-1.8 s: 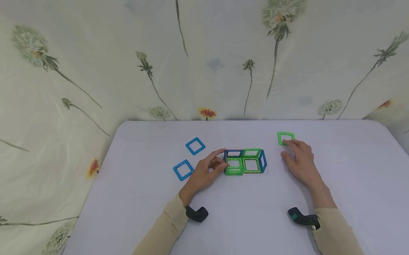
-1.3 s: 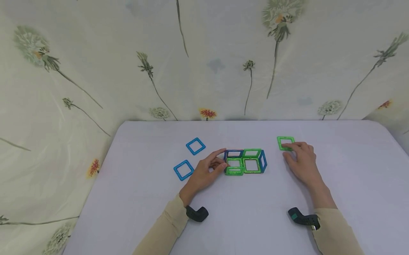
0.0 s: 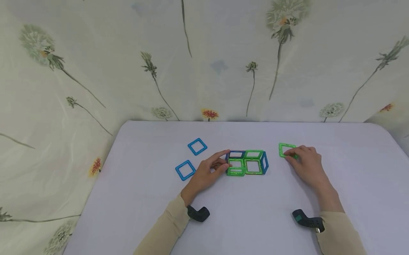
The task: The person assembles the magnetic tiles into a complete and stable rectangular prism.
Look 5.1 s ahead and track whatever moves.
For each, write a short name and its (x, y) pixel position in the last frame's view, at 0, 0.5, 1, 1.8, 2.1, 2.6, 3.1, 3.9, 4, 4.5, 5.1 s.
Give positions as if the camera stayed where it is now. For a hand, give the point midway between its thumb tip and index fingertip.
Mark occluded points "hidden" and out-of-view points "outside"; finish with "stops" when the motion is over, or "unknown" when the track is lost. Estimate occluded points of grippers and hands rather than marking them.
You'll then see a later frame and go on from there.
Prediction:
green square magnetic tile: (288, 150) (288, 151) (289, 153) (289, 153) (288, 151) (283, 152) (279, 153) (270, 158) (269, 158) (265, 160) (261, 163)
right hand: (291, 155) (290, 153) (295, 148) (297, 146) (297, 144) (291, 145) (286, 147) (277, 152) (276, 152) (272, 154) (269, 157)

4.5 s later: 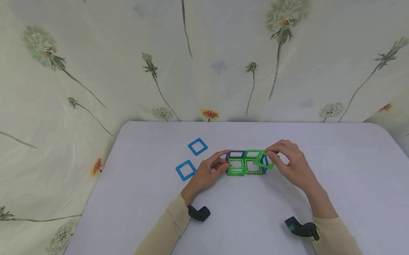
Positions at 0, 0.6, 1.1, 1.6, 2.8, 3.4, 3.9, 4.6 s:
green square magnetic tile: (265, 160) (261, 162) (259, 164) (258, 165) (256, 167) stops
right hand: (272, 154) (269, 156) (267, 158) (265, 160) (263, 163) (262, 164) stops

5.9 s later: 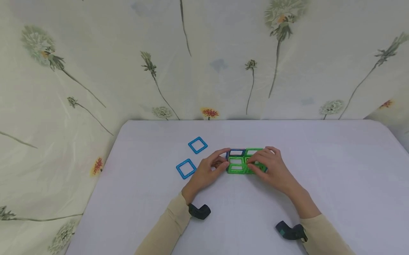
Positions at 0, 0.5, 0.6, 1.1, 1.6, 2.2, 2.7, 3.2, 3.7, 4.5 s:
right hand: (255, 164) (252, 165) (253, 164) (271, 148) (285, 156) (271, 170) stops

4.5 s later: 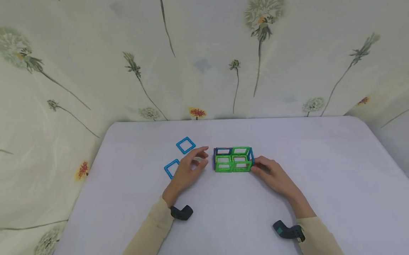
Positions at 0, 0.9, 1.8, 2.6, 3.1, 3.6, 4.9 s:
blue square magnetic tile: (174, 169) (174, 169) (174, 168) (174, 165) (180, 164) (192, 159) (212, 152)
left hand: (215, 154) (189, 158) (189, 162) (189, 162) (195, 161) (206, 160) (225, 156)

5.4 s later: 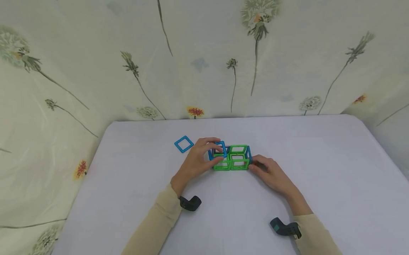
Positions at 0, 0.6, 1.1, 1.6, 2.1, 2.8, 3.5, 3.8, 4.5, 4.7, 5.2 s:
blue square magnetic tile: (217, 150) (224, 149) (231, 149) (235, 149) (239, 150) stops
left hand: (229, 155) (237, 155) (243, 155) (247, 156) (252, 157) stops

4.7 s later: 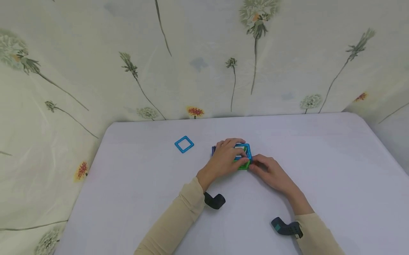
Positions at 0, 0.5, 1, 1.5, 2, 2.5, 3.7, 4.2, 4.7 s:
left hand: (253, 159) (253, 159) (253, 159) (253, 157) (247, 150) (235, 140) (209, 136) (204, 141) (198, 147)

